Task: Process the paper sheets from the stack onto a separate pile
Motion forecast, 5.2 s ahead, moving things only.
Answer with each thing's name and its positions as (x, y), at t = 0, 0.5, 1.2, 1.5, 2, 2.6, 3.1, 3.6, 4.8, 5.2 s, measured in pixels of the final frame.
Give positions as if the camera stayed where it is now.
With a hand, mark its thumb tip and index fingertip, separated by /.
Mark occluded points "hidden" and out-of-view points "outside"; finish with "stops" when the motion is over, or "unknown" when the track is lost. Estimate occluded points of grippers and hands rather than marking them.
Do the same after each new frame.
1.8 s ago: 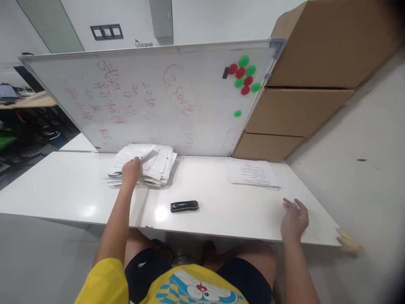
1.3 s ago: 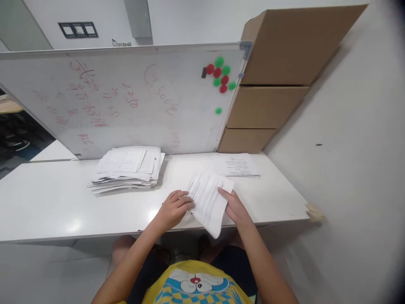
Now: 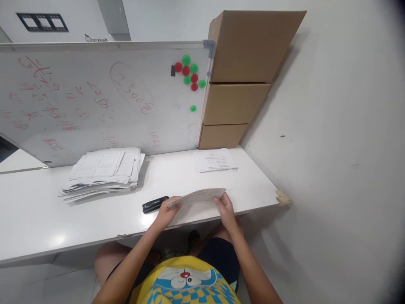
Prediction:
black stapler: (155, 204) (162, 203) (164, 202) (165, 202) (166, 203) (163, 205) (156, 206) stops
printed text sheets: (199, 197) (201, 204) (194, 208) (195, 210) (191, 212) (212, 178) (214, 162) (213, 158) (216, 162) (216, 162)
sheets with tables and text: hidden hidden hidden hidden hidden hidden hidden (101, 160) (112, 164) (184, 195)
left hand: (181, 203)/(183, 201) (167, 203)/(168, 195) (165, 205)/(167, 198) (165, 206)/(168, 199) (165, 204)/(168, 199) (163, 206)/(165, 199) (184, 206)/(191, 194) (204, 171)/(199, 162) (111, 176)/(113, 173) (172, 218)/(182, 203)
right hand: (215, 197)/(215, 192) (219, 202)/(216, 202) (210, 206)/(209, 205) (211, 206)/(210, 206) (207, 208)/(205, 206) (226, 176)/(223, 176) (225, 158)/(231, 155) (227, 160)/(228, 156) (227, 191)/(221, 188) (192, 207)/(197, 198)

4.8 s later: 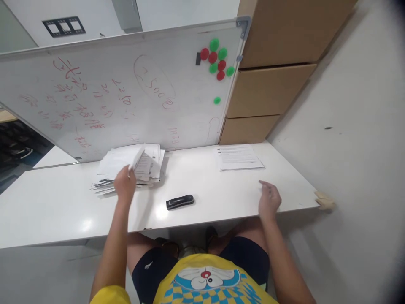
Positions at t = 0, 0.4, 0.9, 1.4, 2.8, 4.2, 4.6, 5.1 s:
black stapler: (180, 202) (180, 202) (180, 202) (180, 202) (180, 202) (187, 198) stops
sheets with tables and text: (135, 159) (210, 192) (233, 210) (238, 208) (242, 199) (222, 201) (215, 201) (220, 201)
left hand: (136, 171)/(137, 168) (199, 215)/(208, 200) (131, 167)/(126, 165) (245, 231)/(241, 218) (216, 199)/(219, 196) (187, 201)/(188, 195) (188, 200)/(191, 193) (188, 201)/(191, 193)
right hand: (258, 189)/(250, 185) (219, 204)/(222, 195) (249, 213)/(247, 209) (259, 210)/(247, 206) (259, 199)/(257, 197) (239, 201)/(235, 199) (232, 202)/(228, 199) (238, 199)/(232, 196)

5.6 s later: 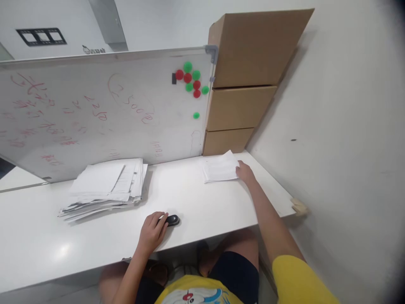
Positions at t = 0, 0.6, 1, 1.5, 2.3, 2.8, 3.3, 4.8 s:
black stapler: (170, 220) (162, 230) stops
lightly printed white sheets: (99, 179) (98, 180) (142, 200) (166, 216) (135, 242) (135, 237) (139, 247) (200, 215)
sheet with black stripe: hidden hidden hidden hidden (161, 207) (161, 170) (108, 183) hidden
left hand: (165, 222)/(169, 214) (127, 192)/(124, 189) (157, 216)/(160, 215) (167, 237)/(167, 234) (96, 257)/(108, 244) (103, 261)/(100, 255) (102, 268)/(102, 262) (177, 230)/(171, 219)
right hand: (238, 167)/(235, 164) (249, 187)/(254, 183) (197, 215)/(193, 210) (188, 217)/(186, 210) (175, 198)/(175, 198) (175, 171)/(174, 161) (131, 180)/(119, 182) (223, 212)/(223, 205)

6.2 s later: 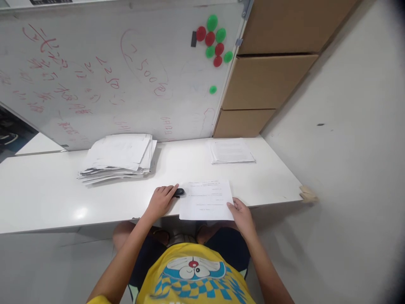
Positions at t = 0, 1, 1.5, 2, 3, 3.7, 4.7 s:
black stapler: (177, 193) (177, 190) (175, 190) (168, 195) stops
lightly printed white sheets: (206, 200) (223, 180) (231, 152) stops
white sheets with paragraphs: (117, 152) (117, 152) (117, 152) (116, 152) (134, 160) (136, 175) (222, 195)
left hand: (174, 196)/(179, 186) (167, 194)/(178, 184) (165, 196)/(173, 183) (130, 164)/(131, 157) (152, 167)/(157, 168) (136, 191)/(140, 181) (123, 158)/(125, 162)
right hand: (227, 202)/(226, 201) (243, 175)/(241, 174) (253, 154)/(256, 147) (252, 192)/(251, 186) (207, 199)/(203, 200) (157, 165)/(154, 163) (236, 194)/(235, 190)

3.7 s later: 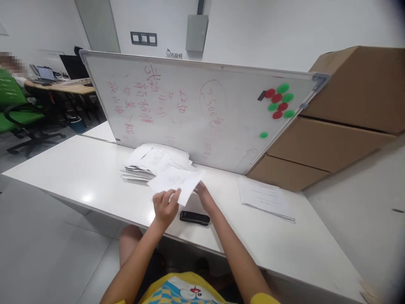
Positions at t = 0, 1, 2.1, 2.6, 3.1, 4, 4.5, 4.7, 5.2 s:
black stapler: (194, 218) (194, 218) (194, 218) (194, 218) (206, 215) (207, 216) (205, 214) stops
white sheets with paragraphs: (177, 182) (253, 239) (257, 238) (246, 232) (246, 237) (229, 242) (268, 227) (274, 192) (268, 194)
left hand: (174, 197)/(181, 190) (170, 164)/(169, 167) (232, 218)/(233, 219) (222, 224)/(220, 221) (205, 218)/(210, 205) (204, 216)/(214, 212) (204, 217)/(211, 206) (204, 217)/(210, 206) (196, 210)/(203, 197)
right hand: (196, 180)/(191, 178) (271, 245)/(268, 241) (282, 250)/(282, 242) (274, 247)/(273, 243) (269, 247)/(267, 242) (253, 243)/(249, 237) (288, 232)/(286, 229) (297, 200)/(295, 198) (291, 216)/(307, 213)

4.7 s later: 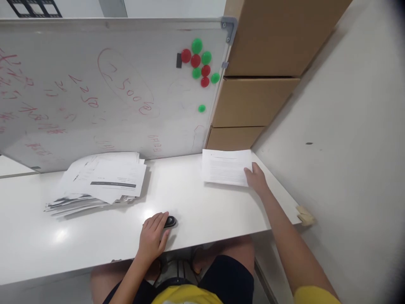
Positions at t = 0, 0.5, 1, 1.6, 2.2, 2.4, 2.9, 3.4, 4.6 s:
black stapler: (168, 221) (163, 225) (158, 228) stops
sheet with black stripe: (113, 178) (113, 178) (113, 178) (120, 182) (155, 208) (177, 223) (205, 216) hidden (219, 224)
white printed sheet: hidden hidden hidden hidden (115, 199) (127, 213) (112, 192) (101, 177) (102, 181)
left hand: (166, 230)/(169, 214) (155, 228)/(156, 212) (122, 207)/(129, 202) (121, 201)/(123, 190) (154, 228)/(162, 217) (164, 231)/(172, 220) unknown
right hand: (245, 168)/(244, 166) (245, 183)/(256, 174) (237, 227)/(241, 215) (169, 201)/(168, 195) (173, 210)/(166, 206) (188, 228)/(188, 217) (222, 234)/(218, 227) unknown

